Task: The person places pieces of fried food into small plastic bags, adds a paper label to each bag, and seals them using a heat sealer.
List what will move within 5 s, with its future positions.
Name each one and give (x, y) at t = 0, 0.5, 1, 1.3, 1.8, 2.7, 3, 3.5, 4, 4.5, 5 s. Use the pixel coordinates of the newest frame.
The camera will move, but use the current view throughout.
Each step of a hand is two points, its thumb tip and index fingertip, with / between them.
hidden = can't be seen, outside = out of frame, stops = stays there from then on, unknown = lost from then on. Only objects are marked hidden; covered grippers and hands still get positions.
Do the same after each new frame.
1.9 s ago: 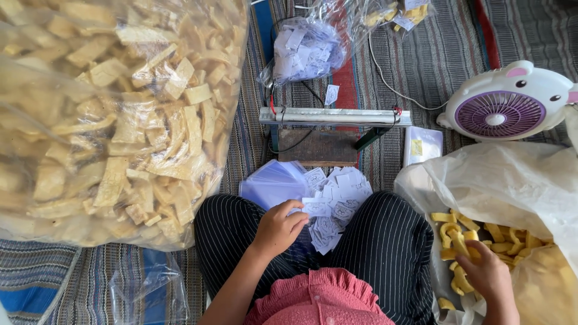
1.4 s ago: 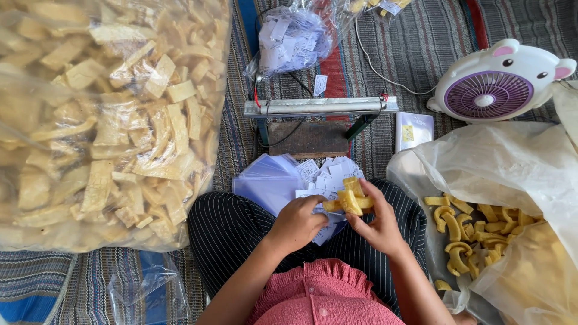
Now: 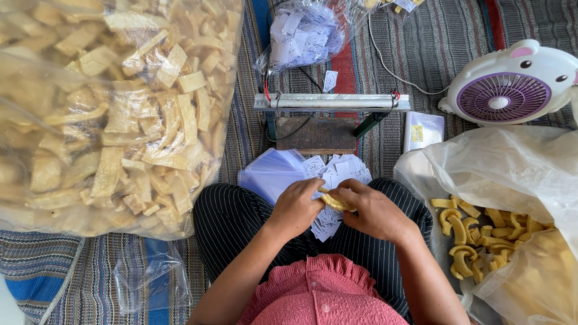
small clear plastic bag: (329, 208) (328, 205) (327, 191) (322, 193) (319, 188) (334, 186) (329, 193) (327, 209) (322, 219) (243, 175) (248, 175)
handful of yellow fried pieces: (336, 201) (334, 195) (324, 192) (320, 189) (318, 208) (326, 190) (321, 195) (323, 210) (319, 222) (260, 183) (262, 183)
yellow fried piece: (443, 203) (443, 203) (443, 203) (443, 203) (439, 204) (375, 171) (348, 183) (335, 203) hidden hidden hidden
left hand: (326, 203)/(323, 203) (326, 202)/(323, 205) (326, 199)/(325, 198) (334, 222)/(331, 150) (314, 219)/(322, 176) (317, 207)/(319, 172) (312, 205)/(313, 174) (311, 228)/(321, 194) (319, 238)/(319, 213) (268, 198)/(253, 177) (269, 199)/(255, 176)
right hand: (348, 213)/(332, 199) (343, 203)/(330, 188) (333, 187)/(329, 170) (334, 199)/(334, 195) (436, 214)/(442, 201) (374, 180)/(392, 162) (357, 186)/(363, 166) (340, 208)/(346, 206) (343, 159)/(345, 161) (319, 201)/(316, 183) (315, 203)/(320, 188)

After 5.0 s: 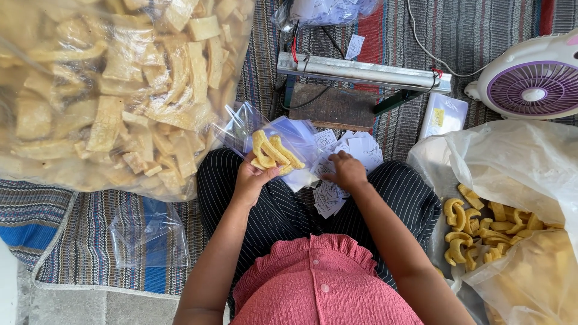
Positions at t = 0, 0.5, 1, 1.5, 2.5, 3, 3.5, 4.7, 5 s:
small clear plastic bag: (260, 143) (292, 164) (318, 189) (306, 191) (338, 191) (354, 187) (350, 183) (363, 169) (347, 166)
handful of yellow fried pieces: (274, 153) (294, 169) (331, 206) (323, 210) (336, 195) (337, 194) (338, 181) (359, 164) (345, 164)
white printed paper label: (324, 165) (330, 165) (348, 175) (347, 182) hidden hidden hidden hidden hidden
left hand: (280, 171)/(267, 144) (295, 188)/(292, 165) (326, 224)/(339, 191) (318, 226)/(330, 190) (330, 210)/(340, 187) (326, 216)/(334, 182) (318, 189)/(329, 166) (333, 179)/(333, 188) (327, 165)/(328, 159)
right hand: (324, 178)/(330, 163) (339, 164)/(342, 162) (355, 176)/(353, 174) (340, 199)/(351, 191) (373, 174)/(374, 173) (407, 176)/(401, 179) (364, 193)/(365, 189) (413, 194)/(405, 194) (378, 169)/(376, 167)

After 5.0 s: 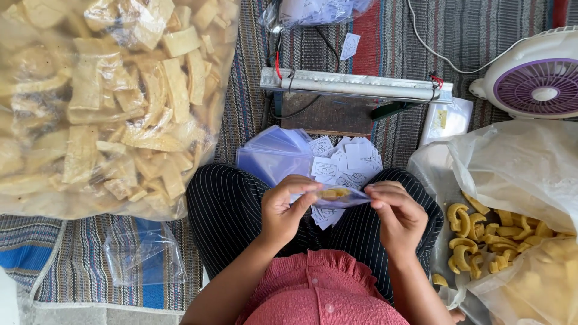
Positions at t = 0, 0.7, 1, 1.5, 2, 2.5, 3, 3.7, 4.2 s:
small clear plastic bag: (338, 196) (334, 187) (331, 177) (331, 150) (329, 136) (328, 133) (328, 133) (327, 134) (323, 135)
handful of yellow fried pieces: (335, 193) (326, 187) (328, 178) (323, 171) (321, 157) (322, 154) (322, 155) (321, 157) (314, 142)
white printed paper label: hidden (332, 170) (330, 169) (334, 147) (330, 131) (330, 129) (330, 128) (329, 131) (325, 139)
left hand: (316, 195)/(317, 189) (309, 186)/(323, 177) (310, 175)/(317, 174) (308, 114)/(305, 114) (301, 98)/(298, 102) (302, 96)/(299, 99) (302, 96)/(298, 98) (298, 100)/(295, 102) (300, 118)/(298, 123)
right hand: (372, 199)/(370, 196) (362, 185)/(354, 176) (351, 178)/(351, 177) (366, 121)/(364, 124) (361, 106)/(362, 112) (362, 103)/(362, 109) (364, 103)/(363, 108) (361, 104)/(361, 109) (353, 119)/(366, 116)

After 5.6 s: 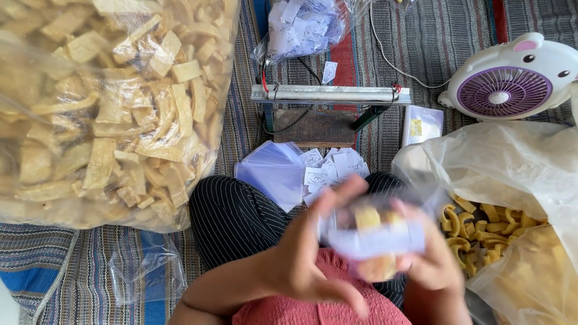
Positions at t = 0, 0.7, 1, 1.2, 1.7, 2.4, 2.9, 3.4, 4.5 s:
small clear plastic bag: hidden (277, 175) (280, 177) (284, 181) (333, 185) (332, 201) (306, 194) (320, 198) (317, 195)
left hand: (349, 302)/(329, 196) (297, 191)/(291, 179) (291, 182)/(285, 178) (291, 175)/(290, 176) (293, 179)/(329, 194) (331, 185)/(327, 183) (287, 156)/(302, 160) (310, 205)/(304, 189) (306, 196)/(302, 186)
right hand: (409, 234)/(393, 232) (395, 174)/(388, 164) (359, 195)/(353, 188) (342, 190)/(340, 178) (331, 212)/(332, 216) (346, 195)/(341, 185) (304, 240)/(305, 232) (342, 199)/(338, 200) (340, 191)/(338, 192)

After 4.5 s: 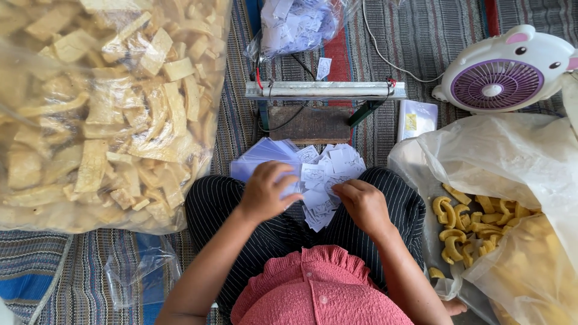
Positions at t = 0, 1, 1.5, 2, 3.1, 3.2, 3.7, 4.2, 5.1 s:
small clear plastic bag: (314, 194) (330, 203) (321, 200) (314, 199) (330, 216) (328, 214) (325, 203) (318, 197) (310, 192)
handful of yellow fried pieces: hidden (439, 202) (439, 208) (465, 217) (344, 190) (345, 197) (339, 197) (324, 174) (310, 191)
left hand: (303, 195)/(299, 185) (320, 197)/(321, 192) (313, 196)/(312, 193) (307, 190)/(307, 189) (334, 221)/(332, 219) (330, 212)/(327, 210) (326, 202)/(324, 201) (320, 193)/(319, 193) (317, 188)/(317, 186)
right hand: (338, 190)/(335, 190) (440, 204)/(446, 178) (451, 212)/(445, 193) (465, 224)/(479, 204) (334, 203)/(342, 191) (331, 199)/(338, 182) (332, 189)/(327, 167) (326, 170)/(330, 139) (321, 179)/(320, 175)

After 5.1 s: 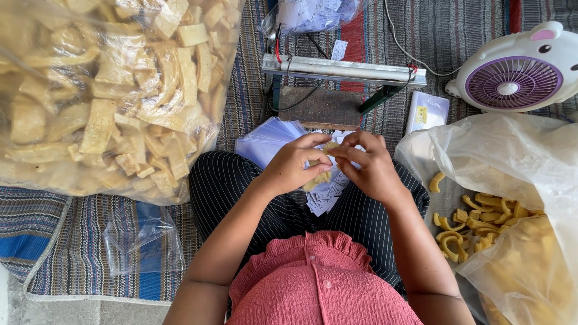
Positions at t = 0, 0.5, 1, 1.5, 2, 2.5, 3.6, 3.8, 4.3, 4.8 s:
small clear plastic bag: (323, 172) (333, 168) (338, 169) (341, 178) (328, 210) (337, 165) (325, 176) (314, 167) (296, 150) (289, 156)
handful of yellow fried pieces: (322, 172) (330, 168) (335, 168) (334, 179) (330, 210) (335, 170) (322, 179) (312, 167) (296, 158) (289, 163)
left hand: (329, 169)/(329, 167) (321, 197)/(324, 151) (307, 176)/(320, 158) (319, 196)/(329, 165) (337, 212)/(343, 194) (324, 162)/(337, 152) (321, 185)/(330, 159) (313, 173)/(319, 153) (281, 150)/(290, 135) (272, 153)/(285, 141)
right hand: (334, 161)/(333, 156) (347, 158)/(346, 155) (353, 166)/(353, 151) (352, 167)/(354, 159) (345, 198)/(341, 192) (434, 218)/(442, 208) (333, 157)/(333, 157) (384, 140)/(371, 138) (348, 154)/(350, 149) (350, 145)/(351, 147)

